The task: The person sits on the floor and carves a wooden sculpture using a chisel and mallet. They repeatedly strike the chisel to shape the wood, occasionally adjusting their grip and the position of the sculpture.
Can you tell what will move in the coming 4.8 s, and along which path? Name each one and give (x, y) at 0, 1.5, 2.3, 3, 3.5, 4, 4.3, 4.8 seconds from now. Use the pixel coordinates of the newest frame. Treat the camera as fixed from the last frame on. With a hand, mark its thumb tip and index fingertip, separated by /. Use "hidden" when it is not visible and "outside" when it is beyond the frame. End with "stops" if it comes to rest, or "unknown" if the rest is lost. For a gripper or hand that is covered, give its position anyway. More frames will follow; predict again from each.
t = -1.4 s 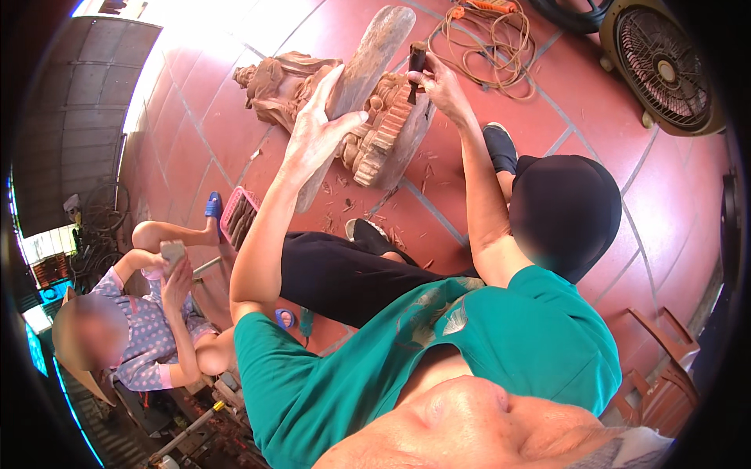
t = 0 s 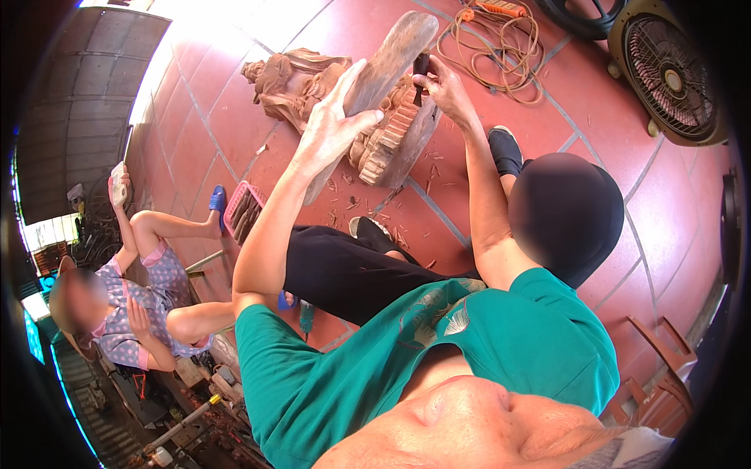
long wooden mallet: (366, 94) (377, 103) (380, 104) stops
dark-handled chisel: (420, 79) (428, 76) (432, 78) stops
left hand: (379, 114)/(361, 61) (397, 109)/(384, 59) (398, 112)/(384, 60) (399, 111)/(384, 60) (398, 112)/(385, 60) (398, 111)/(386, 61) (398, 103)/(383, 50) (401, 105)/(388, 52)

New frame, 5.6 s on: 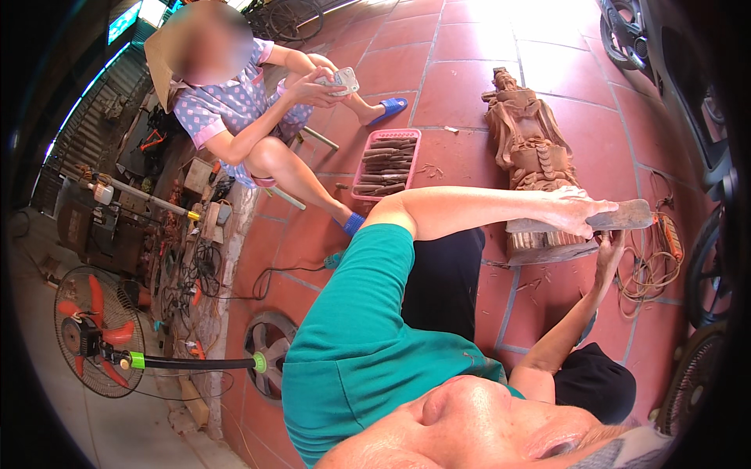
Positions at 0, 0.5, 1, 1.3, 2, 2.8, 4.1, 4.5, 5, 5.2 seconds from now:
long wooden mallet: (582, 220) (586, 228) (583, 202) (585, 207) (578, 210) (577, 205) (577, 204) stops
dark-handled chisel: (604, 236) (608, 245) (608, 226) (606, 225) (599, 226) (607, 224) (599, 218) (598, 217) (606, 216) (607, 216)
left hand: (584, 238)/(613, 202) (589, 248)/(616, 211) (592, 221)/(613, 186) (592, 225)/(613, 188) (587, 229)/(609, 196) (587, 222)/(607, 188) (588, 221)/(607, 186) (586, 219)/(604, 187) (586, 215)/(603, 178) (589, 218)/(606, 180)
right hand: (606, 225)/(614, 213) (606, 232)/(613, 221) (603, 223)/(613, 215) (601, 222)/(611, 213) (595, 217)/(604, 213) (605, 218)/(610, 216) (597, 210)/(607, 209) (597, 210)/(606, 209) stops

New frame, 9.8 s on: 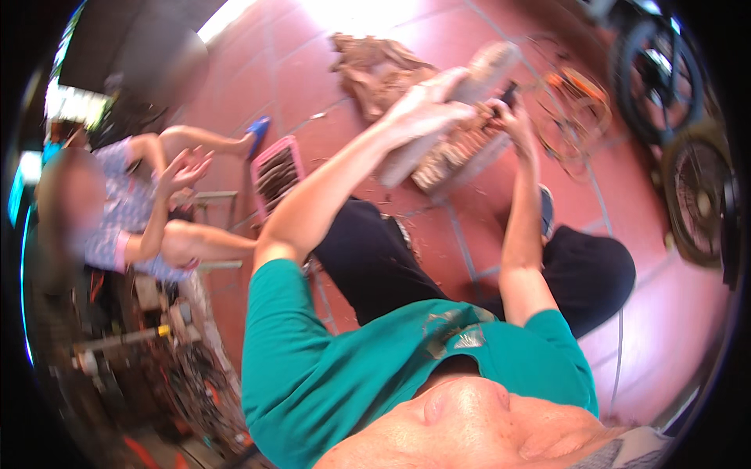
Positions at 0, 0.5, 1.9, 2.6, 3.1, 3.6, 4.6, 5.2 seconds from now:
long wooden mallet: (447, 110) (452, 116) (452, 115) (455, 116) (438, 113) (433, 114) (433, 114) (427, 118)
left hand: (466, 114)/(458, 71) (476, 118)/(467, 75) (473, 121)/(466, 77) (475, 122)/(467, 79) (464, 115)/(453, 72) (455, 116)/(444, 77) (455, 117)/(444, 73) (450, 119)/(428, 71)

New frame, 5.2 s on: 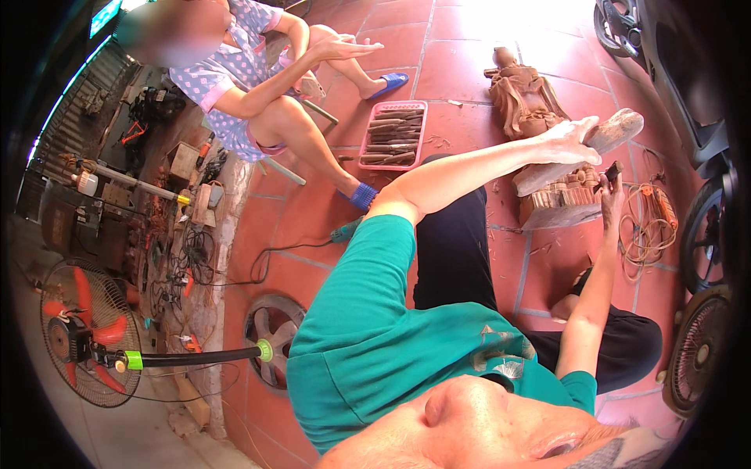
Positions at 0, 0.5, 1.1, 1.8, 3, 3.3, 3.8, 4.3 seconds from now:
long wooden mallet: (578, 154) (583, 195) (570, 209) (568, 213) (564, 226) (554, 213) (553, 211) (553, 206)
dark-handled chisel: (609, 178) (612, 178) (603, 179) (600, 176) (601, 179) (600, 175) (605, 168) (594, 170)
left hand: (598, 163)/(592, 122) (599, 196)/(593, 187) (582, 220)/(575, 207) (580, 226)/(571, 214) (577, 236)/(569, 224) (567, 222)/(560, 213) stops
right hand: (602, 174)/(607, 167) (606, 182)/(608, 178) (601, 184)/(604, 177) (596, 182)/(601, 177) (601, 184)/(600, 176) (604, 178)/(600, 172) (600, 173)/(601, 163) (589, 178)/(591, 168)

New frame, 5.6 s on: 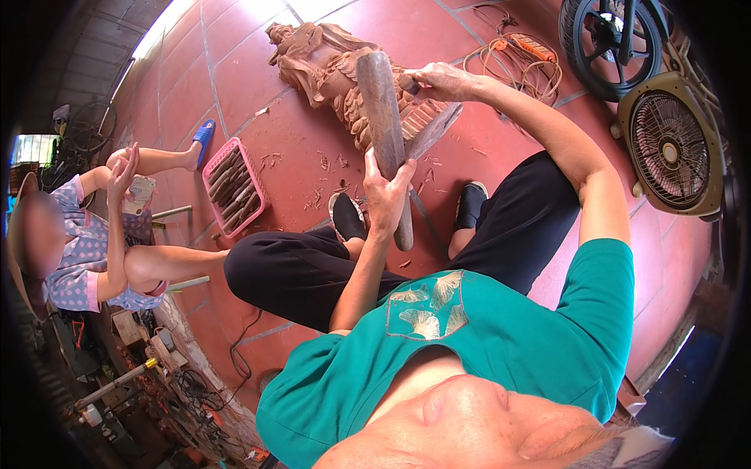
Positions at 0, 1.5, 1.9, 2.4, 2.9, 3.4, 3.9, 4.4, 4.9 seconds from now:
dark-handled chisel: (411, 84) (420, 81) (421, 93) (419, 95) (415, 89) (433, 84) (450, 72) (436, 77) (432, 85)
right hand: (416, 95)/(408, 85) (428, 89)/(419, 80) (425, 100)/(411, 89) (424, 104)/(409, 94) (424, 99)/(413, 89) (434, 88)/(424, 80) (433, 68)/(434, 59) (430, 78)/(428, 69) (427, 87)/(418, 69)

